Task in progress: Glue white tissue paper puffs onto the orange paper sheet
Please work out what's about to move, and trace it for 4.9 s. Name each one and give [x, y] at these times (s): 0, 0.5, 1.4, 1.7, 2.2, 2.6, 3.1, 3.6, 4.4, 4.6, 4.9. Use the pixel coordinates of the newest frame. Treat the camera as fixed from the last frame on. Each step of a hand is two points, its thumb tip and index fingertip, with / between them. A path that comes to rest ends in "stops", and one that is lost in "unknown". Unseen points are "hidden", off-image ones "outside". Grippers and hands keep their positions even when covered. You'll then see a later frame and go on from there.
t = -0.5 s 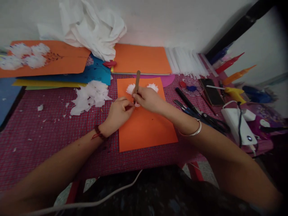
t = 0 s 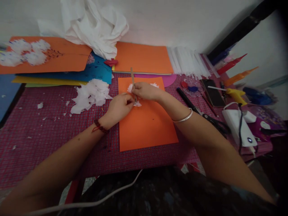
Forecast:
flat wooden stick: [134, 85] [148, 92] [149, 93] [158, 89] [149, 108] [149, 104] [155, 91] [146, 96] [147, 94] [152, 89] [142, 92]
small white tissue piece: hidden hidden hidden [107, 89] [135, 107] [132, 104] [117, 94] [124, 98] [134, 104] stops
left hand: [131, 103]/[133, 106] [117, 89]/[120, 87] [104, 100]/[111, 100] [107, 92]/[110, 87] [132, 108]/[133, 102] [132, 99]/[131, 104] [114, 94]/[114, 98] [119, 100]/[120, 104] [129, 107]/[129, 111] [130, 108]/[130, 112] [131, 108]/[131, 112]
right hand: [134, 90]/[136, 92] [140, 97]/[140, 98] [142, 99]/[142, 101] [147, 92]/[145, 94] [135, 105]/[140, 102] [136, 104]/[142, 101] [141, 94]/[141, 99] [138, 101]/[136, 104] [140, 99]/[138, 102] [141, 94]/[139, 98] [135, 98]/[133, 102]

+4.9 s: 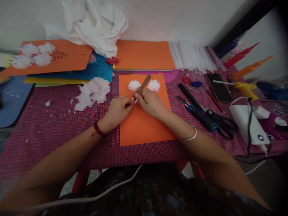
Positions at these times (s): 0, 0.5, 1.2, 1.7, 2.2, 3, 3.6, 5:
flat wooden stick: [142, 88] [139, 88] [147, 88] [148, 89] [148, 88] [150, 88] [148, 90] [144, 89]
small white tissue piece: hidden hidden hidden hidden [106, 98] [126, 97] [129, 96] [131, 96]
left hand: [131, 105]/[131, 109] [131, 101]/[130, 106] [102, 82]/[103, 79] [102, 100]/[100, 99] [102, 97]/[100, 99] [122, 98]/[123, 102] [124, 101]/[127, 104] [131, 102]/[133, 104]
right hand: [134, 95]/[133, 98] [134, 96]/[134, 99] [139, 96]/[137, 98] [140, 96]/[138, 99] [140, 96]/[138, 98] [142, 91]/[141, 94] [141, 93]/[140, 97] [136, 92]/[137, 97]

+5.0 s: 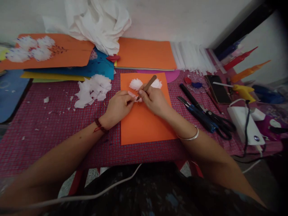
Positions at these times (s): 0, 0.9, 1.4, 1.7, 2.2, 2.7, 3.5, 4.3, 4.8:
flat wooden stick: [146, 88] [150, 84] [149, 85] [149, 86] [150, 96] [146, 95] [153, 101] [185, 86] [170, 96]
small white tissue piece: [132, 95] [134, 97] [132, 95] [130, 92] [134, 97] [132, 96] [139, 104] [142, 103] [143, 102]
left hand: [132, 101]/[134, 103] [132, 97]/[132, 99] [127, 95]/[130, 92] [128, 95]/[125, 95] [134, 99]/[129, 99] [132, 95]/[129, 97] [141, 107]/[136, 101] unknown
right hand: [138, 91]/[138, 96] [142, 85]/[143, 92] [141, 89]/[142, 93] [141, 89]/[142, 93] [133, 95]/[141, 93] [136, 97]/[140, 94] [139, 105]/[145, 99] [178, 77]/[166, 84] [156, 92]/[155, 101]

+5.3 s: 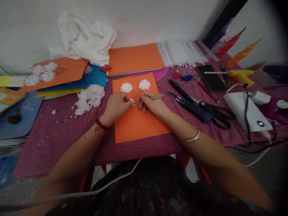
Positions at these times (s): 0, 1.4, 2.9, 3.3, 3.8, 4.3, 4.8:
flat wooden stick: [150, 99] [150, 98] [150, 98] [150, 98] [149, 96] [149, 95] [152, 92]
white tissue square: hidden hidden [108, 113] [107, 110] [117, 93] [120, 103] [119, 106]
left hand: [131, 101]/[127, 104] [101, 109]/[102, 110] [107, 116]/[110, 112] [107, 109]/[107, 112] [114, 93]/[113, 94] [120, 103]/[120, 101] [121, 106]/[119, 105]
right hand: [141, 98]/[139, 101] [142, 96]/[142, 99] [140, 95]/[141, 100] [141, 95]/[143, 99] [140, 97]/[142, 100] [140, 95]/[143, 99] [144, 89]/[147, 94]

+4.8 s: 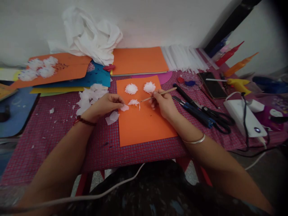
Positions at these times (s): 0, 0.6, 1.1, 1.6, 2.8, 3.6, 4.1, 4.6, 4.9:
flat wooden stick: [158, 95] [154, 97] [156, 95] [155, 97] [159, 95] [146, 102] [143, 100] [145, 100] [158, 92]
white tissue square: [125, 107] [124, 106] [138, 107] [138, 106] [135, 103] stops
left hand: [126, 107]/[124, 107] [124, 104]/[122, 104] [134, 107]/[135, 107] [137, 103]/[136, 106] [134, 104]/[132, 103] [131, 98]/[130, 100] [130, 99]/[131, 100] [136, 103]/[135, 105] [135, 97]/[137, 101]
right hand: [151, 91]/[153, 96] [146, 94]/[148, 99] [148, 92]/[149, 97] [146, 94]/[148, 100] [156, 87]/[154, 95] [138, 105]/[142, 105] [140, 104]/[139, 105] [140, 102]/[141, 103] [150, 89]/[148, 92]

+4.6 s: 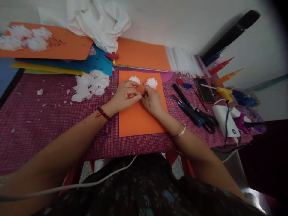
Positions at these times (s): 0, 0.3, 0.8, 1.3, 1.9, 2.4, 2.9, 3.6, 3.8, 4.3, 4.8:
flat wooden stick: [147, 94] [162, 89] [158, 89] [160, 90] [157, 92] [151, 95] [151, 93] [149, 96] [148, 99] [139, 110] [157, 92]
white tissue square: [114, 108] [114, 108] [114, 108] [114, 108] [114, 107] [127, 80] [130, 88] [134, 97] [134, 97] stops
left hand: [138, 96]/[137, 98] [138, 90]/[139, 95] [135, 82]/[136, 91] unknown
right hand: [141, 96]/[143, 97] [156, 84]/[152, 87] [157, 79]/[150, 90] [161, 79]/[155, 89] [156, 82]/[153, 92] [147, 91]/[144, 97] [147, 89]/[145, 95] [145, 94]/[141, 100] [142, 97]/[139, 101] [138, 107]/[136, 109] [156, 84]/[151, 93]

